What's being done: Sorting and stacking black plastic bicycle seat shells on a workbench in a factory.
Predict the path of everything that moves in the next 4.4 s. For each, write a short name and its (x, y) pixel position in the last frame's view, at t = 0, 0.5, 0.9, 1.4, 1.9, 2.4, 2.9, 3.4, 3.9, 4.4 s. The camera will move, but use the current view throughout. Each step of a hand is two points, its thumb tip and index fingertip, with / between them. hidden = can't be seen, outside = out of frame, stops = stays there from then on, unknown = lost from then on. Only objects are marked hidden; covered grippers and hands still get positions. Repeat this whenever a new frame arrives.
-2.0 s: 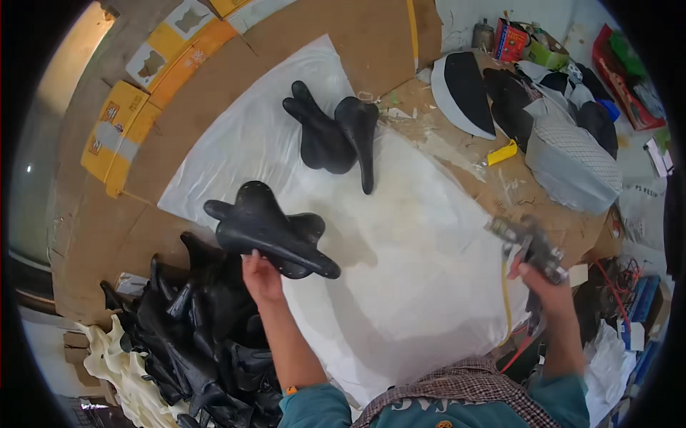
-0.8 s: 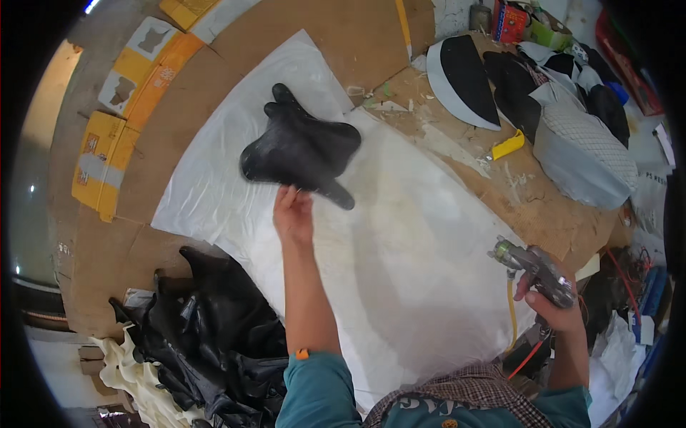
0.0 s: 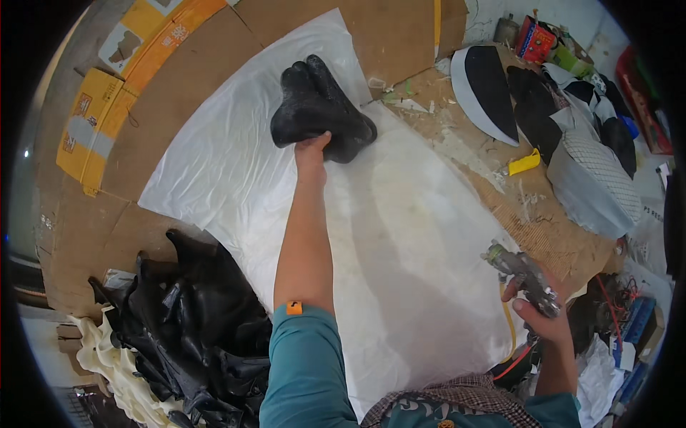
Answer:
metal spray gun: (523, 275) (499, 279) (493, 280) (529, 242) (481, 264) (475, 280) (488, 313) (522, 243) hidden hidden
black seat shell: (302, 112) (342, 111) (346, 98) (220, 205) (288, 111) (260, 211) outside hidden hidden hidden
black seat shell: (341, 120) (341, 120) (318, 85) (261, 218) (307, 159) (295, 260) outside hidden hidden hidden
black seat shell: (319, 106) (319, 106) (319, 106) (319, 106) (339, 130) (321, 228) outside hidden hidden hidden
left hand: (332, 134)/(323, 124) (358, 132)/(345, 117) (359, 122)/(336, 106) (248, 220)/(234, 204) (305, 144)/(301, 120) (302, 231)/(289, 211) outside outside (516, 425)/(516, 419) (522, 417)/(521, 414)
right hand: (518, 302)/(523, 260) (491, 305)/(494, 269) (485, 305)/(488, 270) (517, 276)/(525, 226) (471, 288)/(474, 254) (474, 301)/(470, 272) (495, 326)/(483, 304) (525, 243)/(514, 217) unknown

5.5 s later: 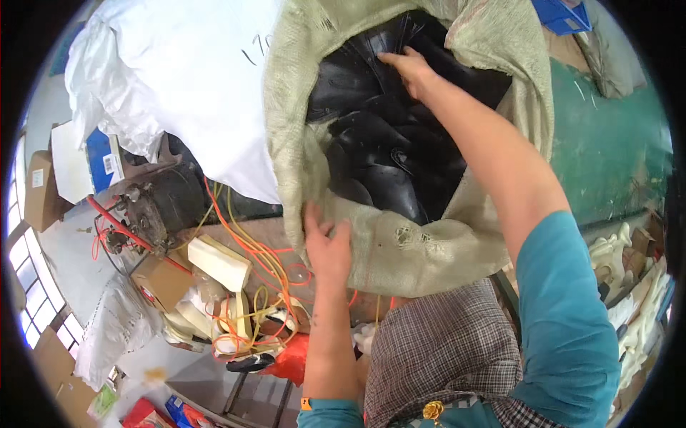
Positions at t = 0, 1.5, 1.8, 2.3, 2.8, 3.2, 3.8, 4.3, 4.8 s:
green woven sack: (407, 144) (412, 132) (412, 132) (426, 149) (432, 141) (432, 141) (432, 135) (436, 150) (440, 145)
stack of three black seat shells: (375, 75) (437, 180) (412, 223) (317, 213) (375, 286) (375, 282) (387, 269) (379, 291) (384, 289)
left hand: (343, 221)/(313, 202) (432, 278)/(435, 257) (409, 268)/(413, 222) (330, 235)/(294, 207) (351, 312)/(353, 260) (359, 322)/(369, 236) (365, 278)/(364, 241) (357, 290)/(367, 265) (360, 287)/(370, 259)
right hand: (376, 52)/(400, 48) (479, 167)/(485, 144) (423, 220)/(424, 228) (508, 255)/(507, 248) (454, 222)/(445, 213) (492, 136)/(489, 125) (433, 229)/(433, 217) (439, 241)/(429, 221) (431, 206)/(419, 169)

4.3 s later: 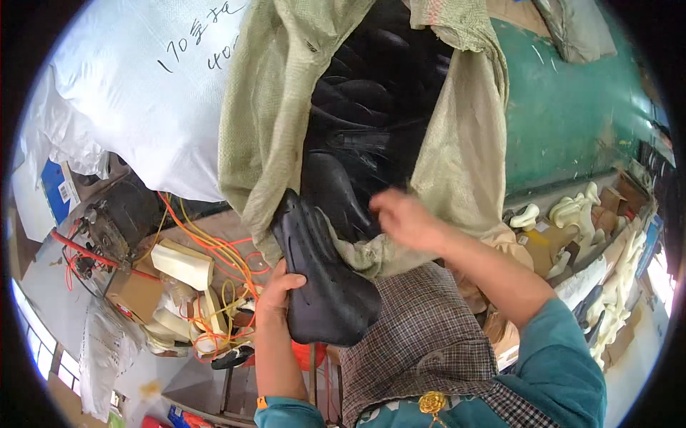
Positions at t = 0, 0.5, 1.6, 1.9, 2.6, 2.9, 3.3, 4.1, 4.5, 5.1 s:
stack of three black seat shells: (325, 278) (329, 275) (331, 294) (325, 383) outside outside outside (437, 419) stops
pair of black seat shells: hidden hidden (364, 157) (533, 112) (550, 392) (495, 416) outside (423, 421) stops
left hand: (302, 280)/(312, 252) (304, 277)/(315, 245) (308, 311)/(316, 259) (292, 421)/(289, 312) outside/(549, 403) outside/(501, 423) outside (455, 393)/(459, 387) (473, 320)/(476, 310) (320, 167)/(326, 157)
right hand: (382, 220)/(370, 200) (372, 183)/(354, 147) (416, 193)/(398, 158) (526, 276)/(535, 178) outside/(525, 409) outside/(488, 420) outside (422, 422)/(424, 424) (480, 388)/(486, 385) (420, 218)/(417, 202)

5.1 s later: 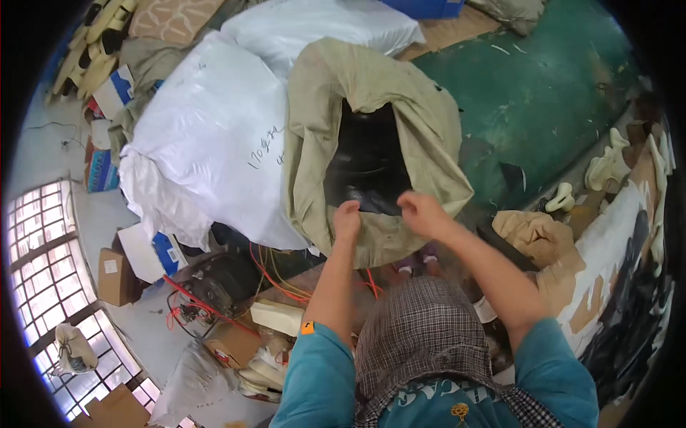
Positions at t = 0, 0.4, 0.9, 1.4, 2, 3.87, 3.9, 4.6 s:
bundle of black seat shells: hidden (366, 163) (367, 160) (369, 165) (374, 166) outside outside outside
left hand: (355, 209)/(357, 203) (358, 176)/(358, 174) (344, 163)/(352, 165) (350, 162)/(357, 160) (353, 167)/(355, 163) outside outside outside
right hand: (405, 211)/(401, 203) (374, 145)/(374, 135) (362, 148)/(360, 128) (358, 147)/(357, 123) (358, 147)/(357, 124) outside outside outside

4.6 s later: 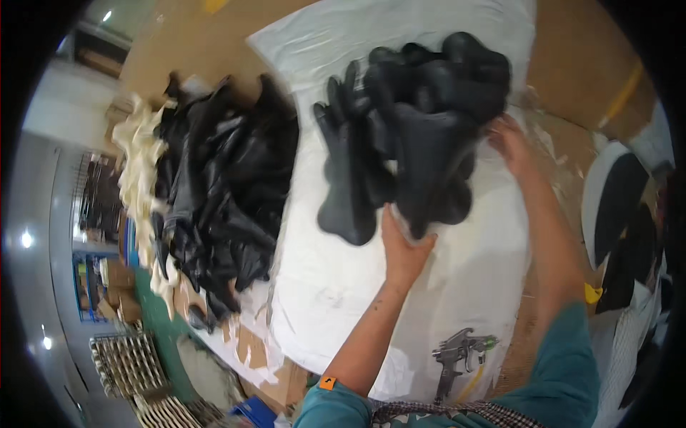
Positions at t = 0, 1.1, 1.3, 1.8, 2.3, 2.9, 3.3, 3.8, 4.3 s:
black seat shell: hidden hidden hidden outside (338, 427) outside outside hidden hidden
left hand: (432, 236)/(385, 203) outside outside outside outside outside outside outside outside
right hand: (493, 121)/(496, 112) outside outside (321, 426)/(321, 427) outside/(351, 427) outside outside outside/(335, 427) (348, 425)/(344, 423)

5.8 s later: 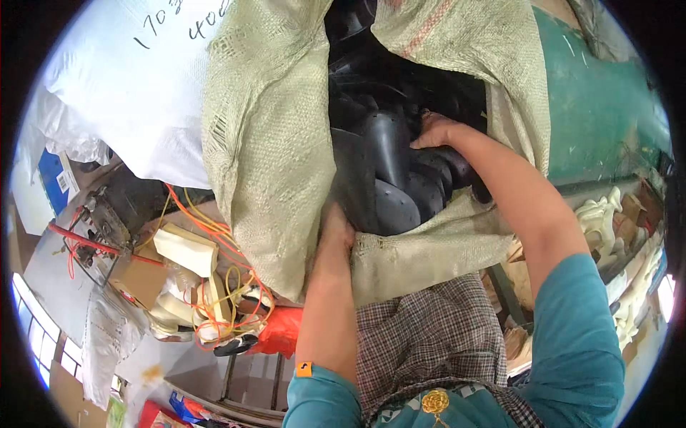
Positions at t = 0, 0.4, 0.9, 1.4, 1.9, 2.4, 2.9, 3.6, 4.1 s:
large bundle of black seat shells: (388, 171) (396, 174) (395, 179) (372, 180) (359, 209) (475, 338) (569, 366) (416, 425) (420, 423)
left hand: (332, 185)/(344, 181) (351, 183)/(366, 185) (358, 191)/(368, 174) (284, 227)/(313, 188) (287, 251)/(306, 212) unknown
right hand: (409, 150)/(422, 120) (422, 157)/(434, 122) (437, 166)/(442, 132) (430, 176)/(434, 137) (428, 186)/(418, 140) (667, 188)/(631, 147) (564, 385)/(564, 367) (401, 421)/(404, 419) outside/(372, 427)

